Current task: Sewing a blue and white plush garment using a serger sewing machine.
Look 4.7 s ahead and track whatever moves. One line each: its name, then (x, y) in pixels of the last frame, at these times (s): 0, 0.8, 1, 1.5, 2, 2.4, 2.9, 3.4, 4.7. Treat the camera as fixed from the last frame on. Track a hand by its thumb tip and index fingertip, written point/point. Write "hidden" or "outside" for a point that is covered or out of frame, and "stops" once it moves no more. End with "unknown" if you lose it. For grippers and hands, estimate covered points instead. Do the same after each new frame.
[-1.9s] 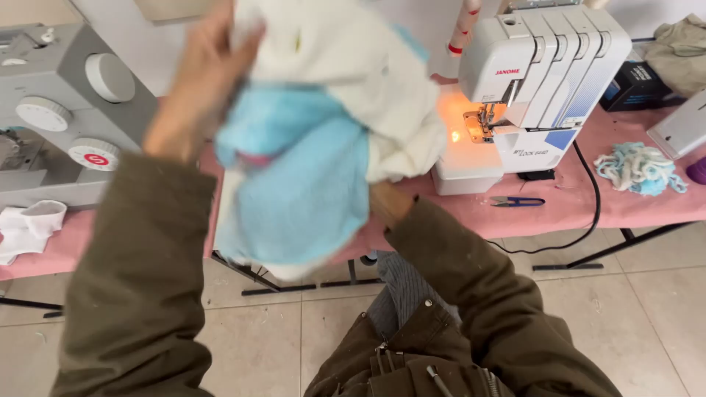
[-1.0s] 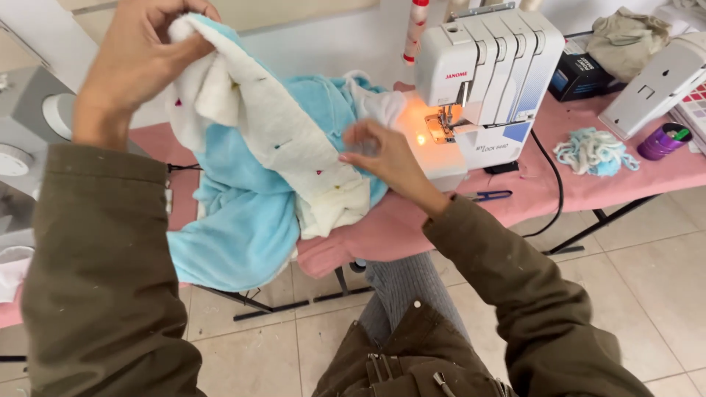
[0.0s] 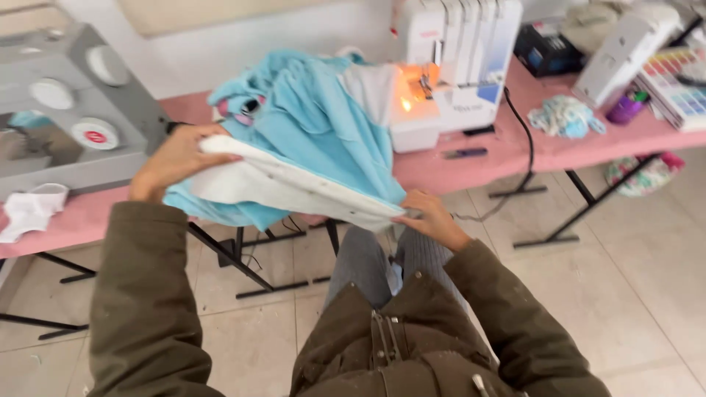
blue and white plush garment: (292, 143) (319, 127) (312, 106) (320, 57) (327, 77) (336, 74) (334, 77) (322, 80) (355, 92)
purple-headed pin: hidden hidden hidden hidden hidden (400, 117) (422, 120) stops
silver-headed pin: hidden hidden hidden hidden (414, 126) (418, 148) (428, 148) (425, 138) (428, 137)
yellow star-headed pin: hidden hidden hidden (368, 120) (432, 157) (434, 169) (435, 166) (432, 156) (435, 148)
left hand: (239, 162)/(234, 150) (329, 164)/(338, 176) (356, 150)/(351, 173) (325, 63)/(341, 43) (395, 71)/(417, 60) (415, 100)/(417, 100) (434, 106)/(431, 98) (415, 103)/(411, 95) (397, 51)/(390, 46)
right hand: (395, 217)/(400, 205) (337, 128)/(344, 92) (327, 103)/(329, 71) (389, 115)/(376, 118) (431, 175)/(426, 168) (431, 157)/(427, 158) (438, 137)/(442, 130) (426, 134)/(427, 112) (435, 131)/(429, 117)

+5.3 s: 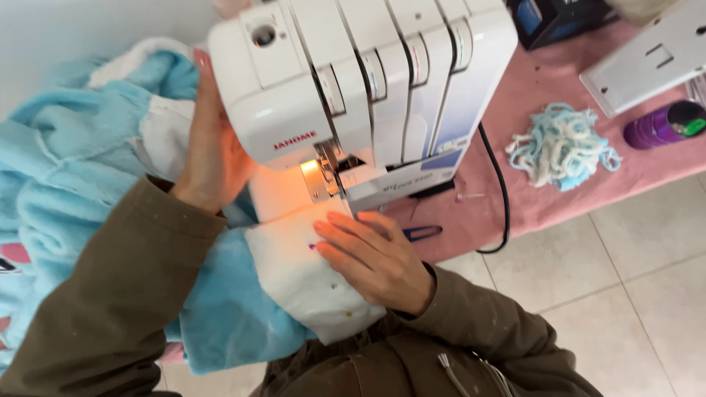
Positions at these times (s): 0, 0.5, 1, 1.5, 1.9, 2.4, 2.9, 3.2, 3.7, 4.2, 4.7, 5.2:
blue and white plush garment: (143, 204) (151, 178) (150, 166) (145, 187) (163, 221) (175, 227) (143, 216) (137, 212) (136, 208) (142, 208) (137, 220) (138, 214)
purple-headed pin: (313, 246) (312, 233) (313, 225) (313, 222) hidden hidden hidden hidden hidden hidden hidden (304, 221)
yellow star-headed pin: (350, 314) (351, 311) (351, 304) (352, 309) (348, 309) (348, 338) (340, 348) (341, 347) (342, 341) (344, 338) stops
left hand: (192, 58)/(280, 50) (206, 61)/(277, 51) (208, 63)/(276, 50) (220, 101)/(285, 87) (326, 277)/(322, 219) (339, 270)/(329, 208) (339, 270)/(328, 203) (339, 269)/(325, 202) (341, 274)/(325, 201) (345, 274)/(322, 199) (333, 266)/(317, 198) (303, 230)/(299, 220)
right hand: (342, 258)/(326, 243) (331, 249)/(323, 227) (332, 242)/(324, 217) (335, 238)/(328, 215) (371, 262)/(375, 245) (352, 297)/(343, 293) (351, 321)/(355, 322) (350, 318)/(350, 315) (350, 314)/(348, 309) (350, 309)/(346, 304) (350, 307)/(342, 301) (350, 300)/(341, 291)

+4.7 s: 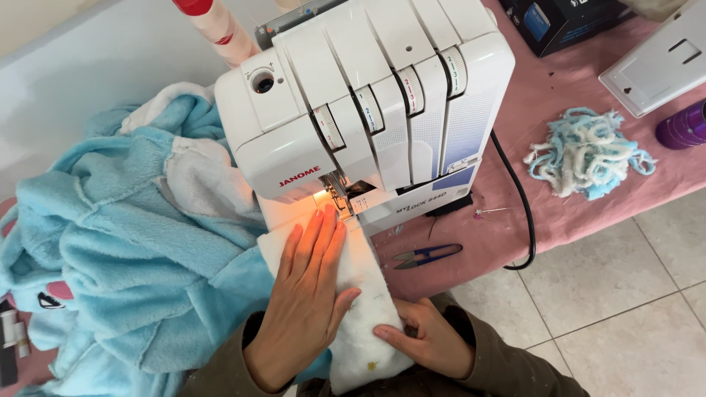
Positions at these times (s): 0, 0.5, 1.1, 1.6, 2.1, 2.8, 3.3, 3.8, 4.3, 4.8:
blue and white plush garment: (171, 254) (171, 248) (198, 255) (182, 260) (213, 239) (180, 284) (152, 261) (160, 239) (159, 222) (159, 228)
purple-headed pin: hidden (326, 247) (326, 251) (305, 266) (375, 245) (468, 218) stops
yellow star-headed pin: (372, 365) (373, 361) (383, 362) (379, 362) (385, 355) (373, 363) (377, 364) (374, 357) (374, 354) (370, 352)
left hand: (357, 291)/(338, 225) (325, 257)/(321, 248) (323, 260)/(312, 252) (307, 272)/(298, 271) (480, 228)/(487, 225) (342, 297)/(352, 274) (297, 245)/(305, 228) (295, 179)/(300, 151) (274, 162)/(273, 159) (275, 153)/(271, 149)
right hand: (377, 331)/(369, 324) (377, 324)/(368, 313) (382, 325)/(374, 317) (383, 330)/(374, 317) (396, 325)/(383, 303) (391, 315)/(387, 318) (374, 298)/(361, 300) (374, 303)/(371, 298) stops

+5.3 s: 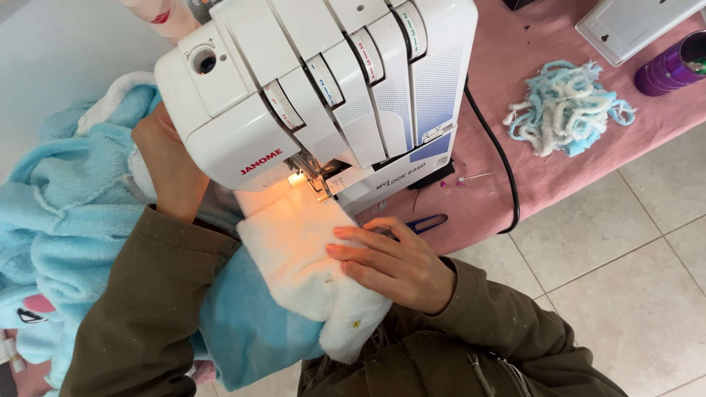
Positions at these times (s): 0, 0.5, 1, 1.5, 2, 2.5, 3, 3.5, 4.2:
blue and white plush garment: (121, 226) (116, 227) (155, 246) (165, 250) (167, 248) (167, 250) (167, 250) (168, 249) (164, 238)
silver-headed pin: (328, 280) (327, 276) (331, 282) (337, 281) (332, 273) (332, 272) (327, 263) (321, 255) (318, 242)
yellow star-headed pin: (356, 323) (356, 321) (362, 324) (361, 325) (353, 323) (351, 322) (347, 314) (342, 309) (340, 297)
left hand: (223, 112)/(210, 103) (211, 102)/(202, 90) (274, 248)/(282, 218) (319, 260)/(325, 219) (315, 254)/(318, 215) (310, 251)/(316, 209) (309, 242)/(312, 202) (306, 233)/(308, 196) (293, 244)/(309, 205)
right hand: (357, 273)/(350, 264) (357, 272)/(349, 262) (357, 274)/(351, 268) (366, 286)/(349, 275) (363, 285)/(349, 275) (357, 279)/(348, 271) (357, 272)/(344, 263) (355, 270)/(340, 255) (365, 304)/(352, 299)

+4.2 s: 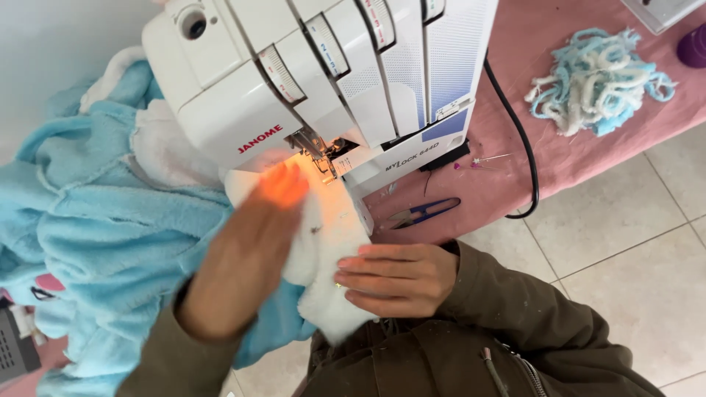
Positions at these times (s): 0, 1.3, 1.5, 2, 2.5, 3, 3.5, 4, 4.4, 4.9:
blue and white plush garment: (154, 226) (162, 236) (163, 234) (163, 235) (158, 242) (157, 253) (188, 237) (165, 259) (144, 249) (147, 243)
silver-headed pin: (316, 229) (311, 225) (308, 221) (304, 211) (301, 212) (286, 219) (503, 157) (482, 164) stops
yellow star-headed pin: (339, 286) hidden hidden hidden hidden (331, 265) (335, 265) (339, 264) (330, 264) (329, 264)
left hand: (290, 231)/(305, 191) (299, 234)/(314, 193) (298, 230)/(312, 189) (293, 223)/(307, 181) (289, 219)/(299, 184) (278, 223)/(273, 221) (460, 172)/(468, 166) (325, 242)/(334, 220) (319, 250)/(322, 227) (324, 261)/(329, 236)
right hand: (365, 292)/(351, 288) (366, 296)/(355, 286) (364, 291)/(353, 282) (359, 284)/(348, 275) (361, 285)/(345, 275) (365, 295)/(352, 291) (379, 285)/(357, 285) (377, 313)/(363, 310) (370, 318)/(355, 311) (367, 320)/(355, 311)

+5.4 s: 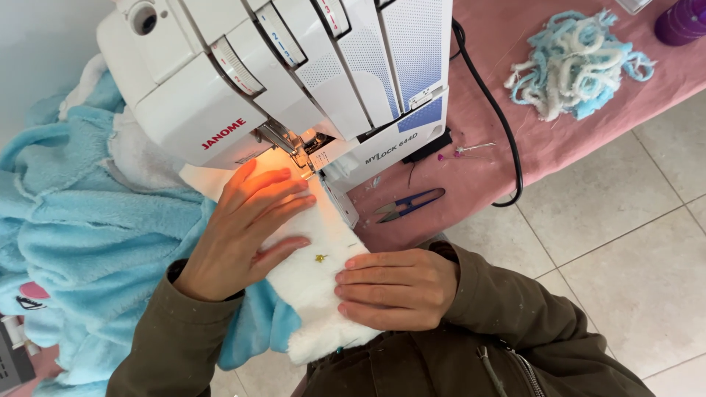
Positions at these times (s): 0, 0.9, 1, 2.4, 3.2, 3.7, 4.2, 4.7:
blue and white plush garment: (138, 237) (147, 231) (151, 229) (145, 230) (142, 237) (145, 236) (138, 230) (141, 239)
yellow star-headed pin: (321, 258) (320, 249) (320, 247) (311, 232) (307, 228) (305, 223) (297, 211) (283, 207)
left hand: (305, 245)/(310, 200) (293, 228)/(299, 187) (289, 223)/(297, 184) (280, 205)/(282, 180) (275, 208)/(266, 207) (268, 212)/(264, 196) (279, 211)/(283, 197) (278, 216)/(267, 216)
right hand: (358, 306)/(345, 298) (354, 295)/(344, 288) (353, 295)/(344, 287) (345, 279)/(334, 270) (343, 267)/(331, 259) (341, 260)/(328, 251) (349, 273)/(333, 266) (352, 289)/(338, 284)

